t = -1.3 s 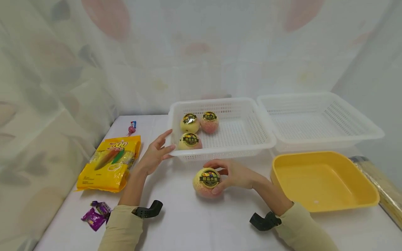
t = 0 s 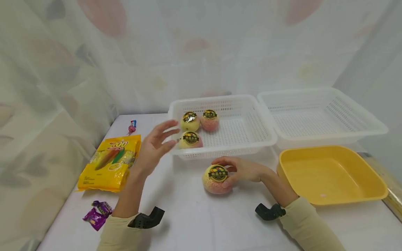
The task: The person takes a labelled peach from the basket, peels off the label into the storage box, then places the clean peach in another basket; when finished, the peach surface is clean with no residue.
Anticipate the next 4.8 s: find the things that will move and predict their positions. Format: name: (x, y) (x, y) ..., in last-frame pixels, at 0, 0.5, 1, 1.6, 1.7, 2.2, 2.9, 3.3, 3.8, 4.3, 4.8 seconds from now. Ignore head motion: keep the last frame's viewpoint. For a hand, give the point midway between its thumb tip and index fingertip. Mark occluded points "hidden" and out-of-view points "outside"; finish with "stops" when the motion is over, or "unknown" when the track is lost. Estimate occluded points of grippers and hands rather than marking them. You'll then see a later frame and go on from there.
black and gold label sticker: (218, 174) (219, 174) (219, 174) (218, 173) (218, 173) (218, 173) (220, 171) (226, 166) (266, 148) (296, 161) (292, 170)
left hand: (172, 131) (202, 159) (208, 172) (209, 174) stops
right hand: (213, 175) (213, 174) (213, 174) (218, 159) (220, 159) (222, 167) (220, 170) (227, 163) (269, 148) (297, 161) (290, 170)

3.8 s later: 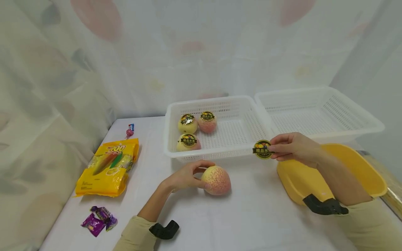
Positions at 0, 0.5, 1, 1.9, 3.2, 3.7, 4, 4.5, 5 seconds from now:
pink and yellow peach: (216, 181) (216, 181) (216, 181) (216, 181) (217, 181) (217, 181) (217, 182) (217, 182) (242, 142)
black and gold label sticker: (263, 149) (293, 161) (290, 170) stops
right hand: (266, 149) (295, 161) (289, 170) (289, 159) (213, 176) (213, 177) (213, 177) (213, 178) (241, 138)

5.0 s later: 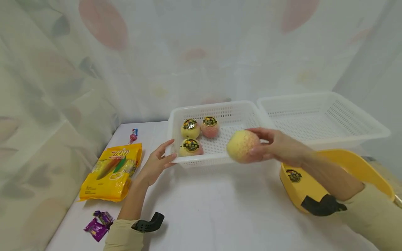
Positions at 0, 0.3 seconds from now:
pink and yellow peach: (244, 146) (273, 108)
right hand: (243, 143) (273, 106)

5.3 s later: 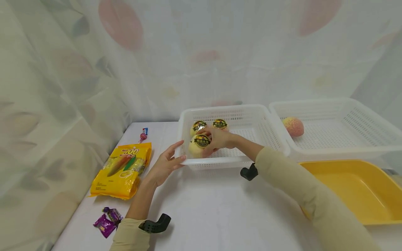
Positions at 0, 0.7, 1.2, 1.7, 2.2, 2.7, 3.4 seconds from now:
pale yellow peach: (201, 146) (214, 162) (229, 199) (232, 203) stops
black and gold label sticker: (202, 140) (220, 157) (232, 195) (235, 201) stops
left hand: (179, 150) (179, 149) (179, 149) (173, 143) (208, 163) (223, 192) (226, 198)
right hand: (194, 144) (210, 162) (223, 199) (226, 204) (226, 203) (227, 203) (238, 187)

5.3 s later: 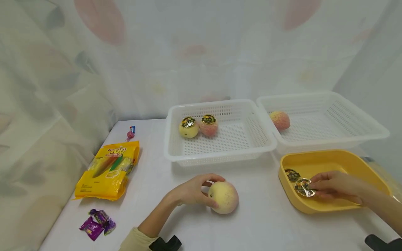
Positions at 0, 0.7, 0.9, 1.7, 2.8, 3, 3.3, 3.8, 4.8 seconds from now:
pale yellow peach: (223, 197) (223, 197) (224, 198) (223, 198) (224, 198) (223, 198) (224, 198) (225, 192) (292, 123)
left hand: (217, 194) (217, 194) (217, 194) (217, 195) (169, 144) (155, 137) (165, 145) (168, 147) (168, 147)

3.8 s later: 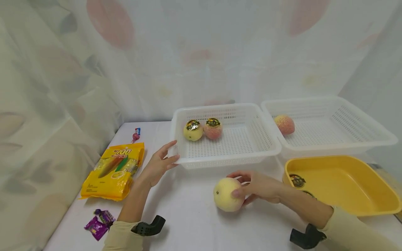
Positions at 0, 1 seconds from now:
pale yellow peach: (229, 195) (296, 127)
right hand: (226, 186) (297, 120)

